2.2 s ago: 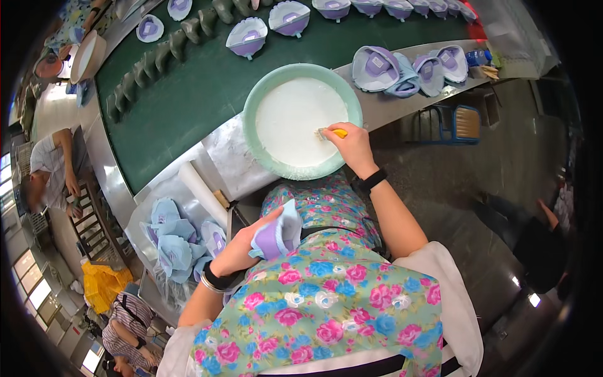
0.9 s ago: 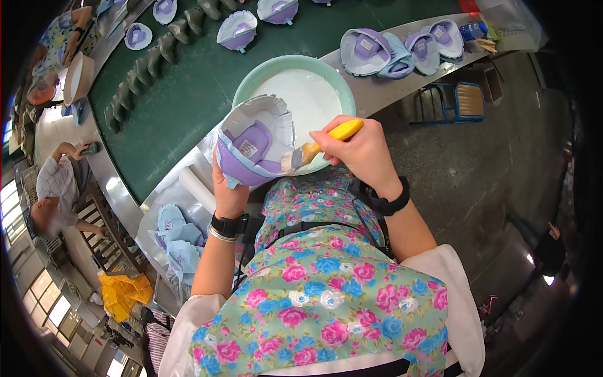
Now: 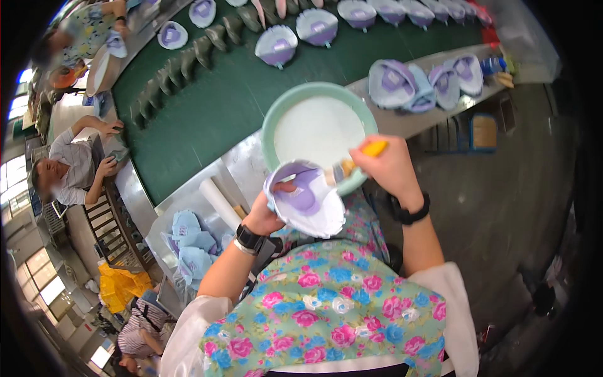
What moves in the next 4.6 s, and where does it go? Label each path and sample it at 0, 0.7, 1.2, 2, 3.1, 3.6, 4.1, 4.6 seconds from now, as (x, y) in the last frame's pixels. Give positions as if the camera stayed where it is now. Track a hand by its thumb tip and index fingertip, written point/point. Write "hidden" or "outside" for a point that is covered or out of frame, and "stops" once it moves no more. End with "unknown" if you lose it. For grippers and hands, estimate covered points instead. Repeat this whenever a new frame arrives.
yellow-handled glue brush: (356, 161) (358, 144) (290, 132) (253, 191) (348, 147) (357, 151) (364, 174) (323, 192)
purple and blue shoe upper: (304, 197) (266, 58) stops
purple and blue shoe upper: hidden hidden (168, 247) (217, 159) (289, 196) (312, 180) (303, 166) (318, 220)
left hand: (290, 179)/(299, 179) (258, 107)/(258, 104) (194, 229)/(181, 233) (220, 165)/(234, 143) (276, 208)/(269, 186) (291, 189)/(284, 162) (278, 181)/(268, 157) (298, 187)/(317, 181)
right hand: (355, 153)/(360, 156) (364, 130)/(364, 133) (278, 109)/(285, 127) (240, 200)/(233, 181) (344, 154)/(345, 145) (360, 153)/(364, 150) (362, 169)/(368, 171) (329, 201)/(325, 189)

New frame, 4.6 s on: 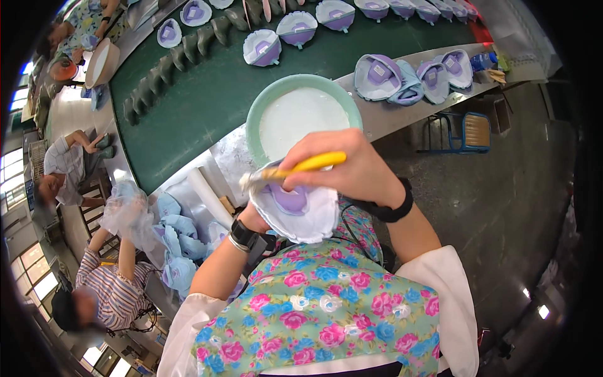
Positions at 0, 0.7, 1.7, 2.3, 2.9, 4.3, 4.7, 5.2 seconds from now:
yellow-handled glue brush: (294, 168) (359, 141) (279, 115) (228, 187) (246, 201) (323, 138) (316, 162) (328, 128)
purple and blue shoe upper: (295, 203) (219, 77) (248, 59) stops
purple and blue shoe upper: hidden hidden (166, 208) (143, 184) (177, 186) (283, 170) (259, 152) (254, 161)
left hand: (278, 172)/(297, 167) (223, 89)/(212, 86) (189, 224)/(190, 221) (174, 186)/(176, 189) (231, 204)/(202, 168) (269, 179)/(274, 163) (252, 165)/(249, 142) (240, 158)/(250, 155)
right hand: (300, 177)/(295, 164) (364, 128)/(367, 137) (265, 97)/(272, 112) (228, 202)/(208, 183) (240, 202)/(232, 186) (321, 141)/(324, 134) (313, 155)/(321, 162) (326, 132)/(330, 125)

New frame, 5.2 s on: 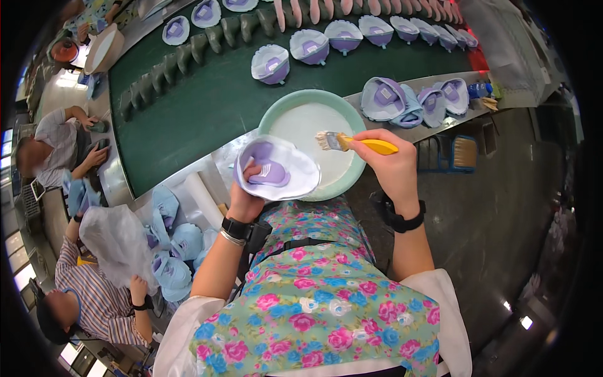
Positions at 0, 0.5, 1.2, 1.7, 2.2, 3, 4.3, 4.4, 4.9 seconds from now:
yellow-handled glue brush: (354, 143) (333, 157) (349, 172) (323, 142) (281, 139) (289, 176) (347, 155) (345, 154) (339, 151)
purple and blue shoe upper: (276, 169) (298, 196) (247, 74) (263, 59) stops
purple and blue shoe upper: hidden hidden (164, 207) (167, 206) (149, 176) (255, 154) (286, 251) (286, 247) (284, 232)
left hand: (252, 165)/(262, 163) (286, 182)/(295, 183) (247, 93)/(237, 89) (186, 214)/(160, 202) (149, 186)/(152, 185) (240, 170)/(248, 137) (273, 264)/(276, 234) (274, 255)/(272, 225) (265, 230)/(266, 211)
right hand: (352, 147)/(356, 141) (335, 157)/(340, 155) (354, 158)/(355, 163) (315, 118)/(318, 140) (261, 137)/(267, 145) (272, 194)/(275, 172) (344, 157)/(348, 151) (343, 157)/(347, 152) (336, 153)/(340, 147)

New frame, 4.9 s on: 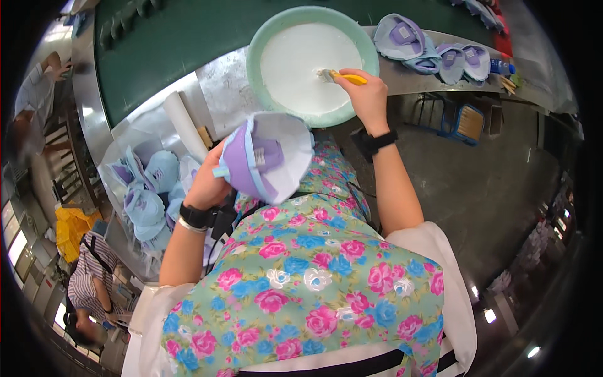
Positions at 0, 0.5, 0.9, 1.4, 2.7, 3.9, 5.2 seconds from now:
yellow-handled glue brush: (343, 77) (360, 75) (357, 101) (392, 77) (360, 88) (258, 92) (359, 77)
purple and blue shoe upper: (266, 157) (295, 108) (276, 76) (266, 88) outside outside outside
purple and blue shoe upper: hidden hidden hidden hidden hidden (196, 76) (263, 176)
left hand: (243, 155)/(248, 133) (256, 108)/(270, 90) (249, 91)/(250, 71) (239, 89)/(251, 88) (252, 7)/(240, 5) (180, 74)/(191, 65) (247, 199)/(261, 153)
right hand: (339, 79)/(344, 74) (360, 78)/(363, 72) (355, 85)/(356, 101) (391, 75)/(397, 74) (369, 75)/(366, 80) (234, 105)/(216, 97) (356, 67)/(361, 73)

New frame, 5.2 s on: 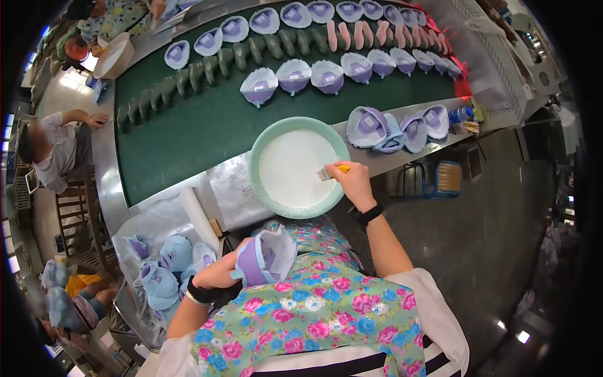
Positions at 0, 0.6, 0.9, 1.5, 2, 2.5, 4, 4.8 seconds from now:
yellow-handled glue brush: (334, 172) (319, 171) (316, 170) (321, 197) (293, 200) (351, 179) (242, 195) (311, 177)
purple and blue shoe upper: (266, 256) (267, 205) (284, 199) (271, 181) (286, 216) (247, 159) (256, 89) (256, 89)
purple and blue shoe upper: hidden hidden hidden hidden hidden hidden (186, 181) (240, 239)
left hand: (255, 274)/(263, 240) (249, 213)/(250, 199) (262, 205)/(266, 190) (251, 197)/(249, 177) (263, 200)/(280, 202) (233, 171)/(240, 166) (221, 211)/(222, 199) (244, 247)/(237, 223)
right hand: (329, 165)/(335, 168) (319, 176)/(321, 168) (314, 176)/(316, 168) (317, 193)/(324, 194) (300, 206)/(295, 195) (354, 167)/(357, 175) (236, 194)/(229, 182) (303, 170)/(305, 170)

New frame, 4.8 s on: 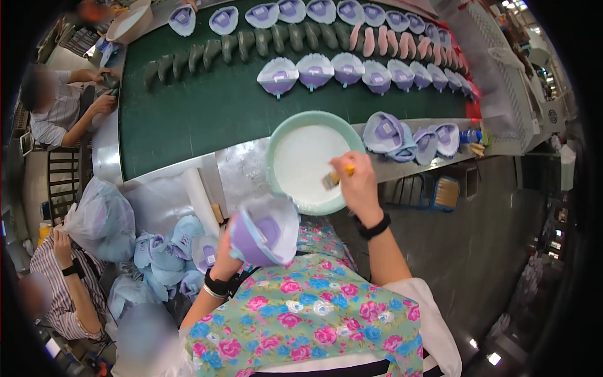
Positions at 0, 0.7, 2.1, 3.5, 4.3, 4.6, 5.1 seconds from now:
yellow-handled glue brush: (338, 175) (341, 173) (331, 200) (322, 155) (355, 170) (364, 178) (367, 171)
purple and blue shoe upper: (265, 231) (276, 202) (280, 213) (272, 91) stops
purple and blue shoe upper: hidden hidden hidden hidden (205, 237) (196, 200) (172, 160)
left hand: (257, 238)/(252, 212) (270, 204)/(267, 181) (279, 187)/(300, 189) (201, 210)/(202, 205) (212, 251)/(215, 248) (197, 216)/(202, 214) (215, 274)/(220, 275)
right hand: (332, 168)/(332, 167) (339, 178)/(340, 169) (334, 207)/(333, 193) (332, 140)/(333, 152) (346, 154)/(341, 162) (357, 162)/(351, 168) (364, 148)/(359, 161)

